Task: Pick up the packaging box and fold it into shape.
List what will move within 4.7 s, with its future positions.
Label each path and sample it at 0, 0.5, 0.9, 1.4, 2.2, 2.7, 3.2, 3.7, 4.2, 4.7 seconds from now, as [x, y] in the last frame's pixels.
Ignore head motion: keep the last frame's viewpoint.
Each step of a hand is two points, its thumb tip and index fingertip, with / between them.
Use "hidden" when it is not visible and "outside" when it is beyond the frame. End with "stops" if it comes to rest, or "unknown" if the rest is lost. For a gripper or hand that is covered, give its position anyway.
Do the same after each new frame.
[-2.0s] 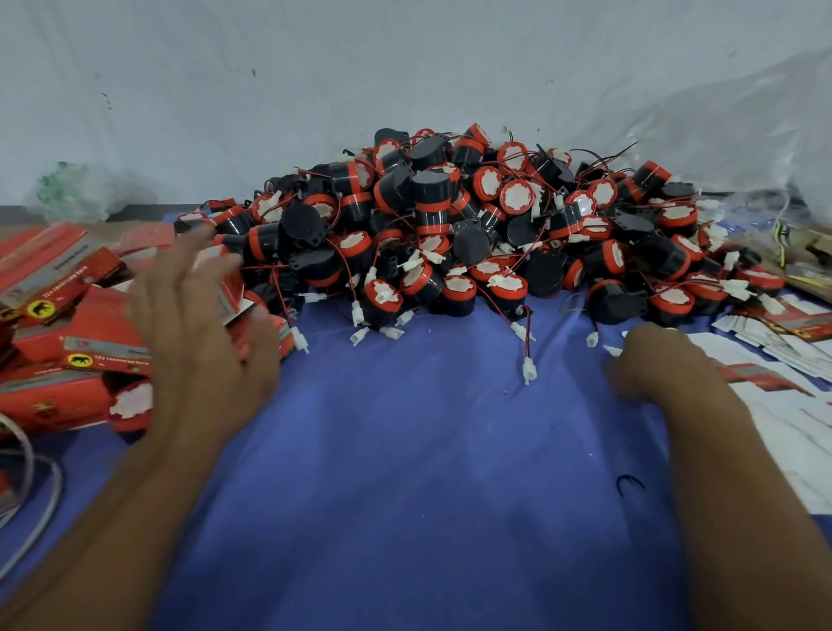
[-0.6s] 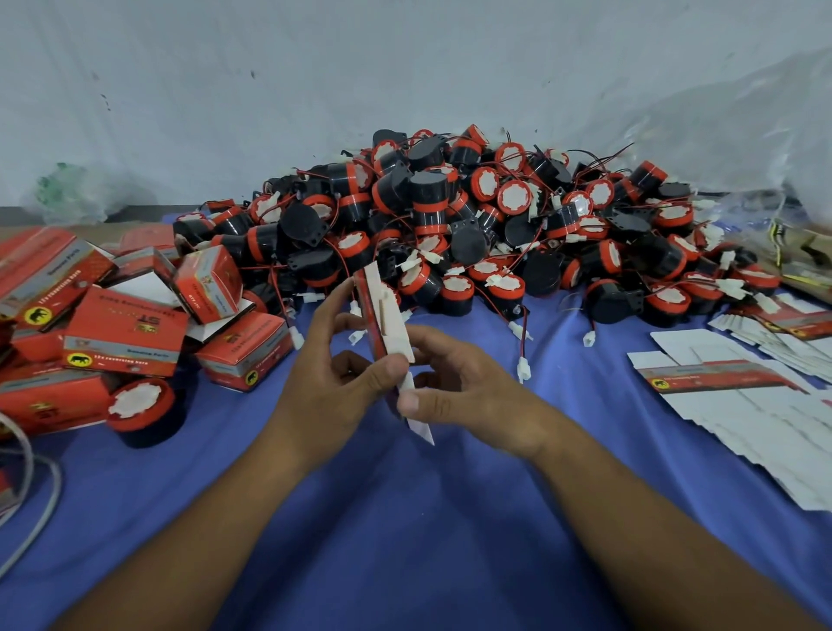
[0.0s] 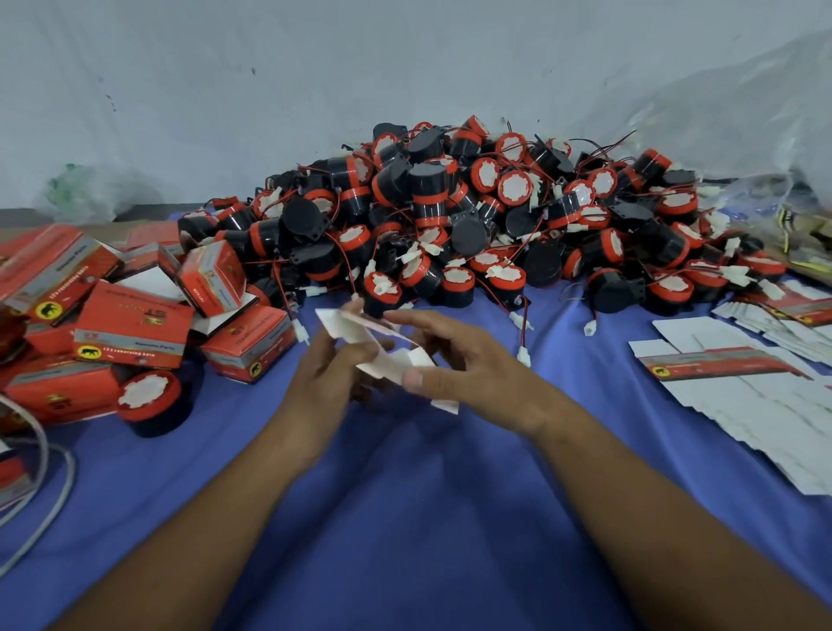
red and white packaging box: [387, 358] [422, 374] [398, 390] [393, 352] [400, 320] [404, 338] [406, 335] [402, 339] [411, 344] [405, 351]
left hand: [373, 350]/[379, 312] [407, 358]/[409, 338] [383, 356]/[393, 343] [360, 341]/[388, 334] [429, 361]/[378, 287] [415, 374]/[389, 304] [421, 372]/[382, 297] [418, 369]/[387, 304] [407, 387]/[394, 309] [377, 393]/[364, 344]
right hand: [394, 373]/[381, 312] [418, 343]/[420, 319] [403, 353]/[383, 328] [403, 335]/[395, 316] [399, 316]/[409, 313] [399, 330]/[401, 301] [412, 317]/[404, 275] [409, 325]/[403, 278] [399, 380]/[395, 296] [404, 374]/[429, 328]

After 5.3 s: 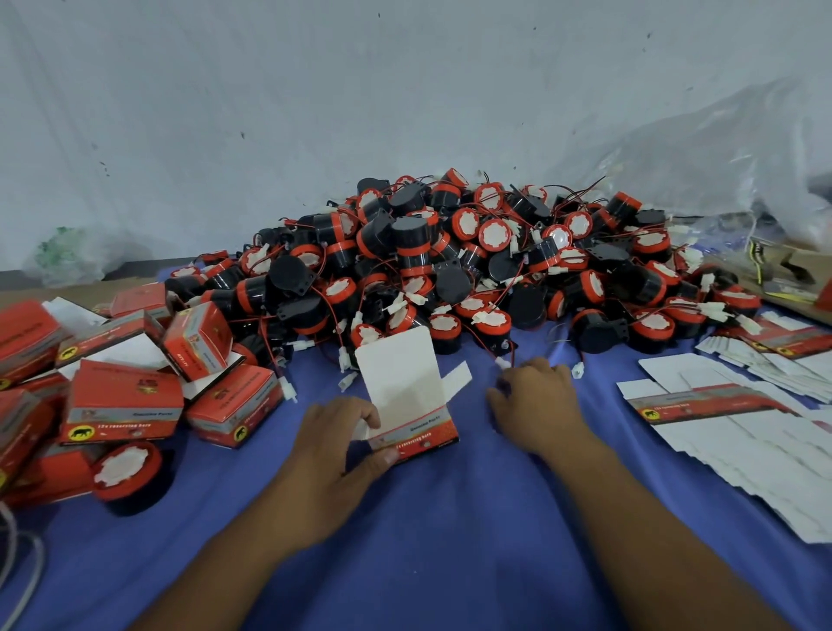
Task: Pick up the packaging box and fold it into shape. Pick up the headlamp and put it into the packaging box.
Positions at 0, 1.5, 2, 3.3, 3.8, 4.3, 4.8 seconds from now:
red and white packaging box: [410, 416] [405, 429] [399, 431] [390, 443] [380, 443] [396, 423] [395, 421]
black and red wired headlamp: [491, 328] [414, 386] [411, 405] [392, 428] hidden hidden hidden
left hand: [391, 447]/[380, 428] [395, 451]/[381, 399] [361, 401]/[374, 399] [357, 423]/[360, 397] [366, 419]/[366, 409] [366, 410]/[350, 389] [360, 399]/[378, 392]
right hand: [498, 386]/[506, 387] [411, 411]/[411, 360] [397, 407]/[403, 376] [408, 409]/[395, 414] [369, 422]/[368, 405] [380, 432]/[377, 451] [381, 404]/[371, 424]

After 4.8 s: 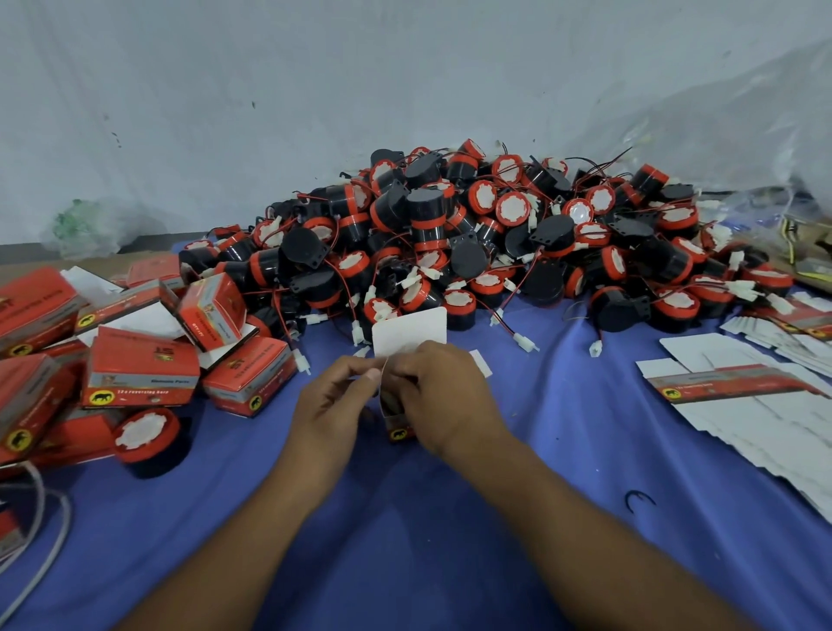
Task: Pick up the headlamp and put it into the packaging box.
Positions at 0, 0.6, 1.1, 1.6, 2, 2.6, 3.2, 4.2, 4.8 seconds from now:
red and white packaging box: [410, 394] [409, 397] [405, 394] [420, 397] [412, 398] [418, 402] [416, 406] [407, 403] [387, 397]
left hand: [374, 371]/[392, 365] [383, 374]/[396, 357] [382, 371]/[392, 351] [409, 381]/[420, 364] [391, 381]/[377, 352] [392, 394]/[406, 360] [396, 396]/[406, 363] [390, 397]/[396, 363] [388, 400]/[395, 357]
right hand: [395, 377]/[385, 397] [396, 365]/[402, 398] [390, 378]/[385, 385] [445, 356]/[430, 364] [440, 358]/[436, 369] [425, 395]/[408, 360] [421, 391]/[406, 361] [413, 390]/[398, 357] [395, 420]/[385, 340]

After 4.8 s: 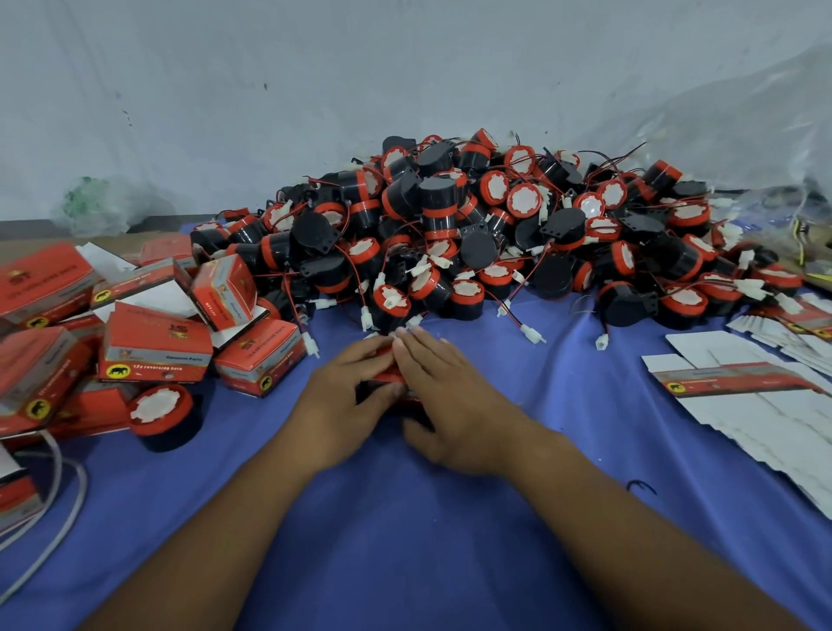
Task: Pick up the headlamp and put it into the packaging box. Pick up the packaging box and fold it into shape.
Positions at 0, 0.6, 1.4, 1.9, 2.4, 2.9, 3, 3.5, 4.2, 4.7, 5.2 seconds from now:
red and white packaging box: [397, 380] [418, 375] [400, 356] [93, 271] [82, 297] stops
red and white packaging box: [731, 380] [731, 380] [731, 380] [746, 372] [741, 349] [424, 347] [410, 347] [432, 321] [391, 359] [416, 344] [422, 368]
left hand: [396, 385]/[404, 343] [421, 397]/[406, 351] [393, 388]/[390, 328] [167, 300]/[100, 261] [245, 309]/[212, 263] [395, 365]/[384, 310] [380, 361]/[374, 308] [404, 415]/[420, 407] [400, 398]/[350, 307] [388, 345]/[328, 300] [402, 351]/[417, 351]
right hand: [403, 404]/[395, 325] [413, 397]/[413, 358] [415, 383]/[411, 329] [619, 368]/[687, 350] [699, 326]/[707, 332] [472, 325]/[468, 327] [453, 343]/[458, 328] [485, 290]/[430, 293] [411, 381]/[398, 355] [427, 350]/[423, 350] [455, 336]/[456, 321]

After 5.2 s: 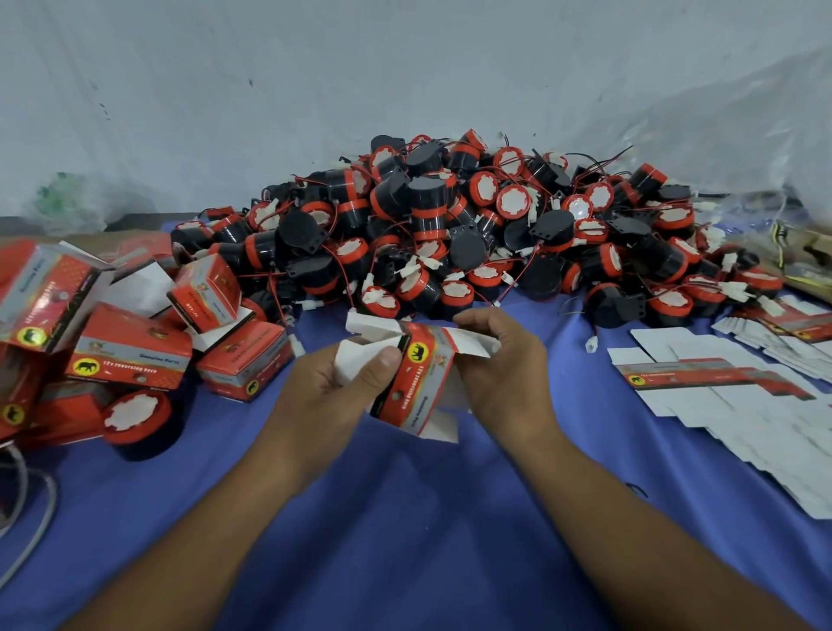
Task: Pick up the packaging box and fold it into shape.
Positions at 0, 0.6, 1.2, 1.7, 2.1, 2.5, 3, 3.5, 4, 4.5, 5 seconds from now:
red and white packaging box: [413, 375] [392, 367] [403, 379] [392, 383] [441, 395] [457, 428] [410, 379] [396, 376] [397, 375] [394, 374] [386, 374]
left hand: [391, 354]/[407, 354] [358, 337]/[304, 286] [360, 335]/[369, 310] [360, 343]/[359, 313] [425, 374]/[397, 297] [457, 415]/[459, 361] [422, 388]/[382, 316] [416, 381]/[375, 317] [417, 380]/[371, 314] [423, 388]/[363, 302] [421, 394]/[376, 313]
right hand: [446, 338]/[446, 324] [417, 342]/[405, 297] [420, 335]/[401, 337] [413, 336]/[397, 336] [453, 320]/[439, 329] [434, 326]/[428, 319] [410, 335]/[384, 327] [395, 354]/[388, 309] [399, 351]/[388, 309] [396, 349]/[385, 310] [399, 355]/[386, 312]

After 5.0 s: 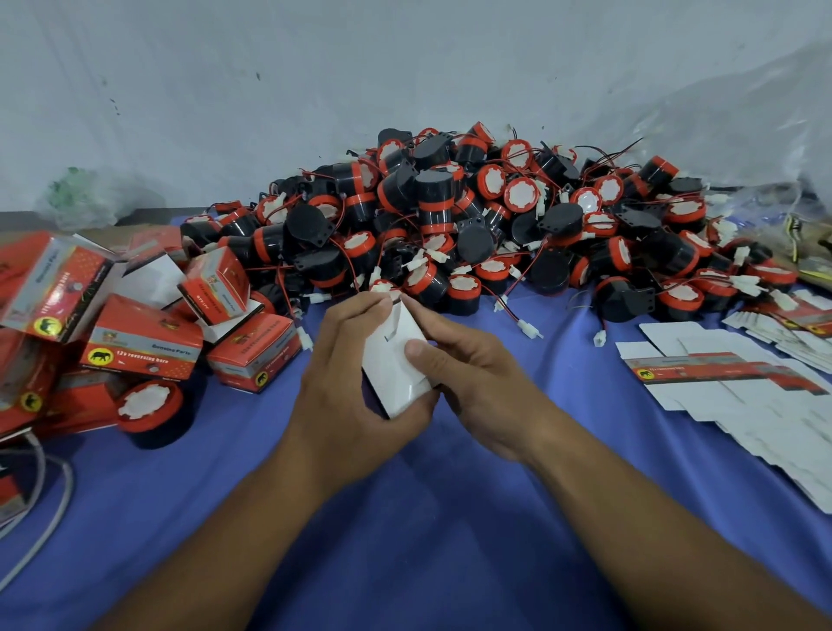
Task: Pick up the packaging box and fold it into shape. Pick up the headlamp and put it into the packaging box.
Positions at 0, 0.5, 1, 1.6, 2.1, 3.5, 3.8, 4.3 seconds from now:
red and white packaging box: [397, 360] [395, 361] [391, 356] [420, 356] [410, 355] [426, 367] [427, 372] [427, 388]
black and red wired headlamp: [463, 294] [463, 294] [463, 294] [463, 294] [463, 294] [487, 310] [500, 320] [415, 355]
left hand: [429, 385]/[384, 305] [426, 390]/[392, 314] [420, 383]/[384, 309] [395, 395]/[392, 298] [370, 393]/[367, 354] [400, 392]/[392, 347] [406, 393]/[388, 368] [412, 399]/[397, 344]
right hand: [407, 346]/[393, 304] [403, 347]/[403, 293] [398, 348]/[384, 304] [416, 388]/[409, 293] [419, 374]/[439, 345] [501, 352]/[488, 306] [490, 334]/[513, 327] [437, 366]/[432, 347]

